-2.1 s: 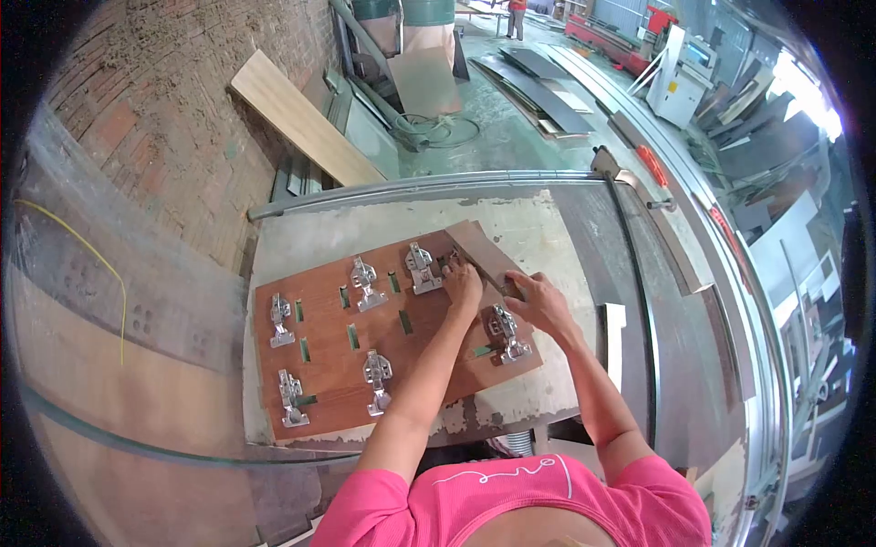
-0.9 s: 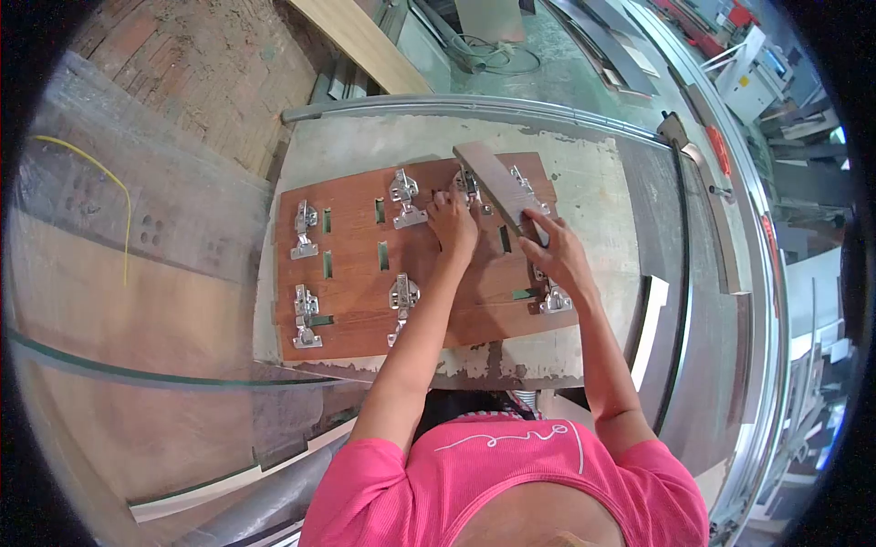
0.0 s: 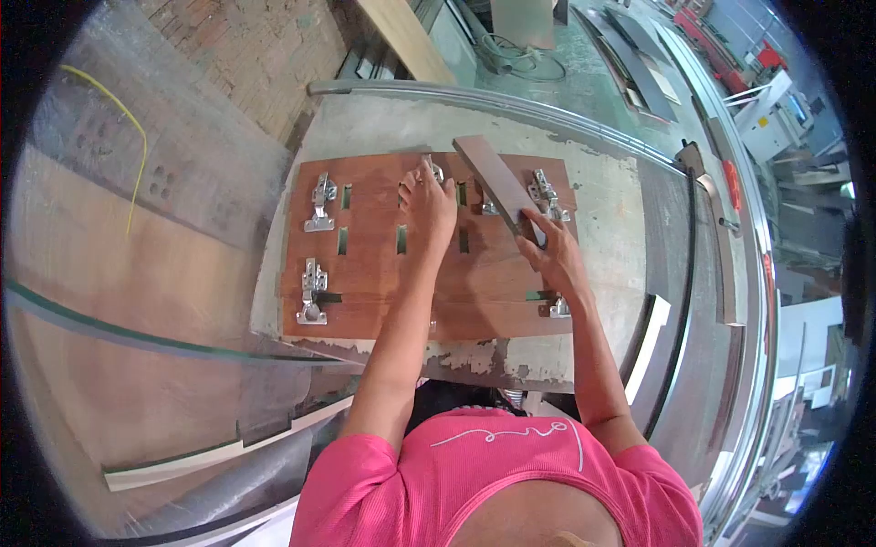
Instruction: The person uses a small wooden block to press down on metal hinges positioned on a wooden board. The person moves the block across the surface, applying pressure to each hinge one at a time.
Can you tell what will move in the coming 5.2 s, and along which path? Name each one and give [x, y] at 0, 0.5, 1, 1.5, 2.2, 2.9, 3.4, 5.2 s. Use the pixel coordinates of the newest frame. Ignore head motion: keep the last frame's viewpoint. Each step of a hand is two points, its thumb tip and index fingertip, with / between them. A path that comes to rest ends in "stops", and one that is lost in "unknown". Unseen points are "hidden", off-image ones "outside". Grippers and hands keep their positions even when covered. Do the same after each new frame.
small flat wooden block: [501, 186] [462, 204] [474, 210] [463, 212] hidden hidden hidden hidden
left hand: [448, 184]/[422, 162] [426, 182]/[418, 175] [431, 178]/[420, 172] [436, 176]/[426, 171] [323, 199]/[311, 197] [324, 195]/[319, 195] [327, 192]/[319, 192] unknown
right hand: [522, 242]/[530, 210] [485, 241]/[487, 214] [491, 230]/[497, 205] [481, 234]/[486, 208] [364, 241]/[360, 214] [374, 227]/[374, 201] [374, 230]/[374, 203] unknown

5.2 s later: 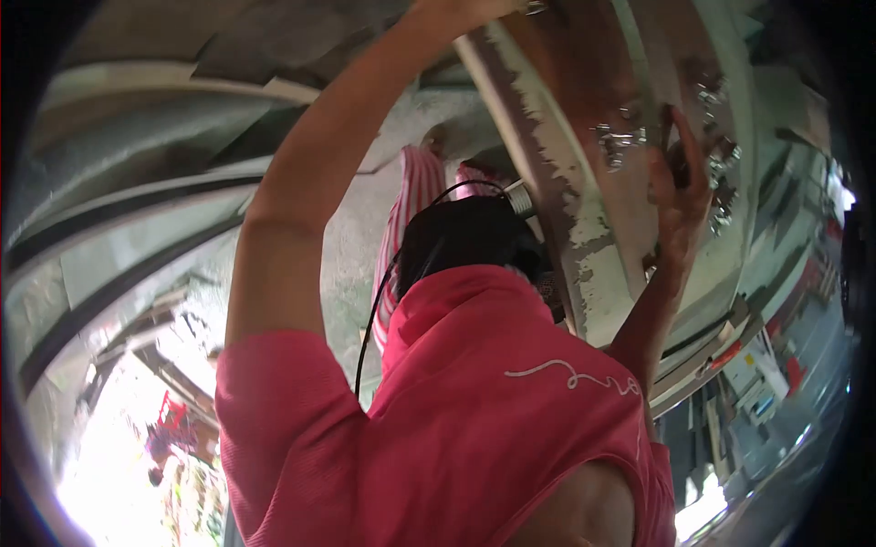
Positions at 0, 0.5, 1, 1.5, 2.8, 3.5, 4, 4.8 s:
small flat wooden block: hidden [672, 191] [659, 219] [660, 235] [693, 300] [648, 332] [635, 351] [654, 338]

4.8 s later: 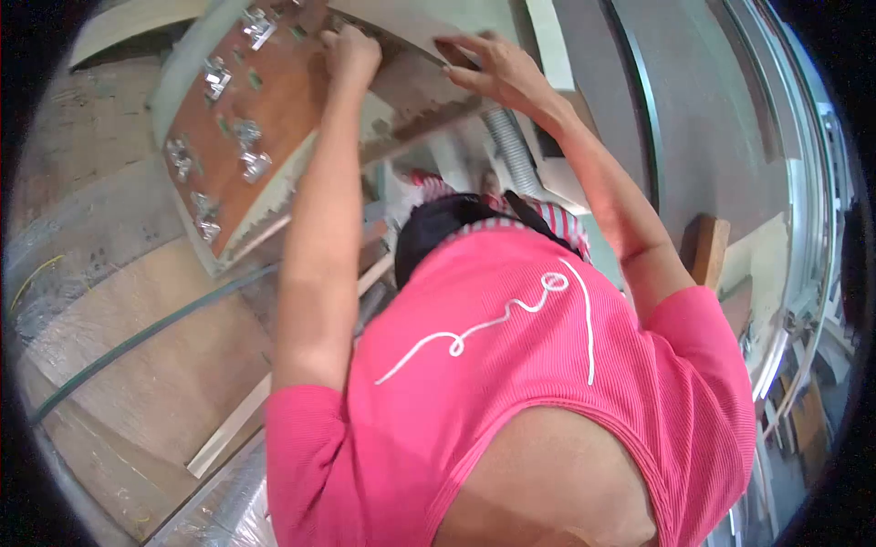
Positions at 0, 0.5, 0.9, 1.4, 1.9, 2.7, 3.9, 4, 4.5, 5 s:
small flat wooden block: [400, 27] outside outside outside outside outside [205, 53] [202, 56] [199, 60] [157, 140]
left hand: [367, 39]/[348, 29] [309, 2]/[304, 9] outside outside outside [261, 19]/[248, 25] [223, 69]/[212, 75] [225, 71]/[214, 76] [221, 79]/[209, 83] [179, 164]/[171, 176]
right hand: [450, 73]/[442, 38] outside outside outside outside [280, 10]/outside [239, 65]/[230, 43] [238, 67]/[228, 46] [235, 71]/[224, 49] [191, 140]/[179, 120]

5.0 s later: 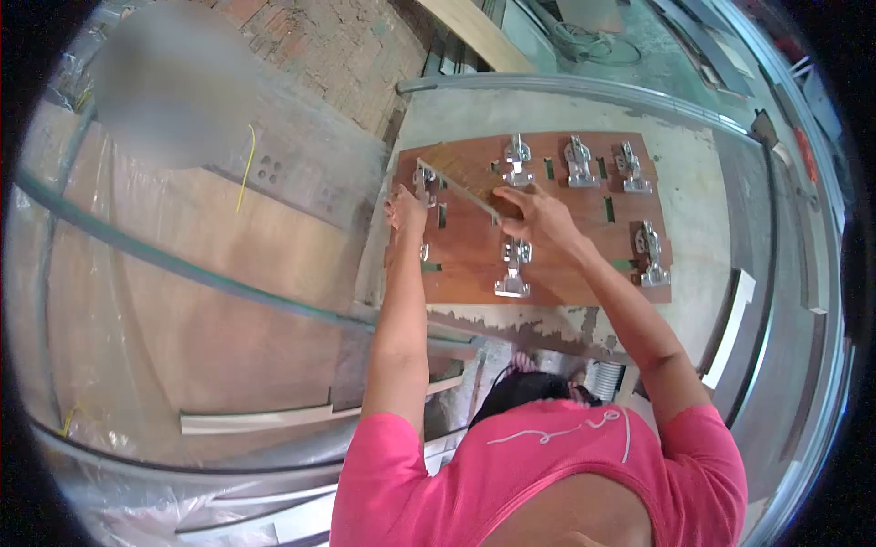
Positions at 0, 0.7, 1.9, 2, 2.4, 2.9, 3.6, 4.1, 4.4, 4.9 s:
small flat wooden block: [469, 179] [444, 178] [433, 265] [435, 266] [435, 266] [536, 242] [546, 274] stops
left hand: [421, 191]/[401, 189] [423, 186]/[419, 181] [414, 264]/[403, 257] [415, 264]/[405, 256] [413, 263]/[404, 259] [472, 268]/[449, 244] [520, 271]/[507, 261] stops
right hand: [504, 222]/[502, 189] [475, 213]/[472, 183] [478, 306]/[467, 271] [479, 307]/[468, 272] [479, 308]/[469, 272] [571, 304]/[571, 265] [577, 337]/[578, 300] [578, 338]/[580, 301] [578, 341]/[581, 304] [573, 345]/[577, 307]

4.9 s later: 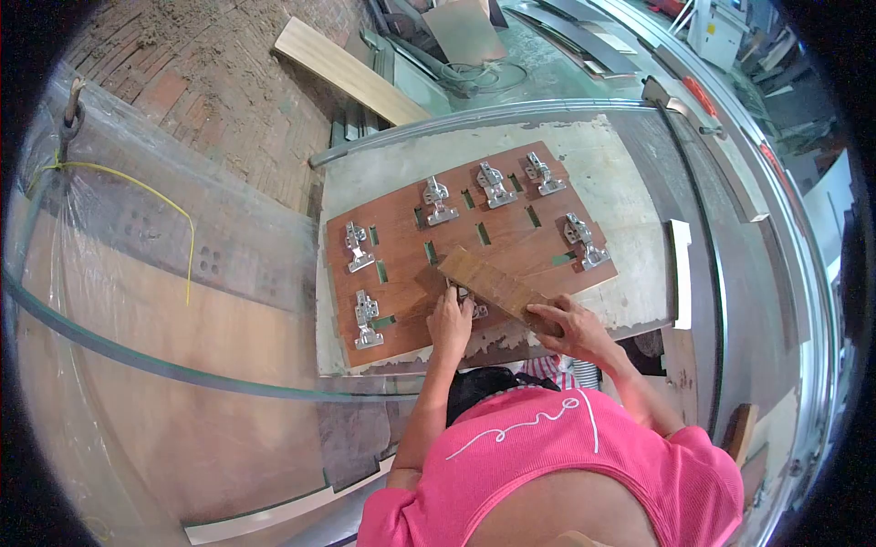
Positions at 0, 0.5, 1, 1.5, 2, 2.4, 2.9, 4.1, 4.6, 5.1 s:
small flat wooden block: [498, 287] [542, 270] [634, 234] [631, 239] [629, 240] [634, 244] [635, 246] [628, 247] [619, 247] [616, 226]
left hand: [468, 298]/[453, 289] [490, 283]/[464, 262] [587, 239]/[569, 221] [579, 236]/[568, 234] [578, 235]/[567, 235] [576, 234]/[566, 236] [573, 235]/[563, 236] [576, 237]/[566, 238] [576, 241]/[567, 239] [560, 218]/[549, 212]
right hand: [542, 341]/[533, 306] [581, 328]/[577, 293] [651, 290]/[655, 260] [653, 293]/[653, 264] [653, 294]/[651, 263] [656, 297]/[654, 266] [658, 299]/[657, 268] [654, 300]/[653, 271] [645, 301]/[645, 272] [642, 281]/[643, 252]

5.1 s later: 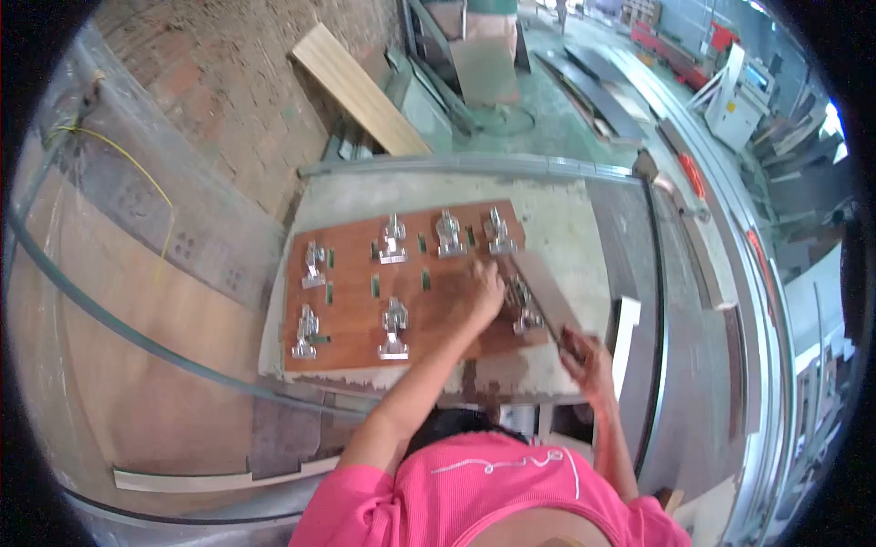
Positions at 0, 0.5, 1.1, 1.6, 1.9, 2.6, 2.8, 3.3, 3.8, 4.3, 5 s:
small flat wooden block: [547, 298] [521, 230] [516, 234] [507, 234] [468, 223] [460, 228] [460, 230] [459, 232] [428, 234] [393, 244] [389, 246]
left hand: [499, 280]/[491, 272] [504, 249]/[487, 232] [500, 246]/[493, 242] [483, 240]/[471, 230] [451, 235]/[439, 230] [447, 236]/[444, 235] [446, 237]/[443, 236] [450, 238]/[443, 235] [389, 232]/[379, 228] [389, 248]/[386, 241] [386, 246]/[388, 245]
right hand: [562, 355]/[570, 328] [541, 276]/[545, 249] [532, 274]/[539, 252] [523, 272]/[530, 253] [491, 261]/[495, 239] [480, 268]/[483, 244] [481, 271]/[484, 247] [479, 273]/[484, 250] [449, 275]/[454, 253] [411, 282]/[417, 257] [409, 287]/[412, 261]

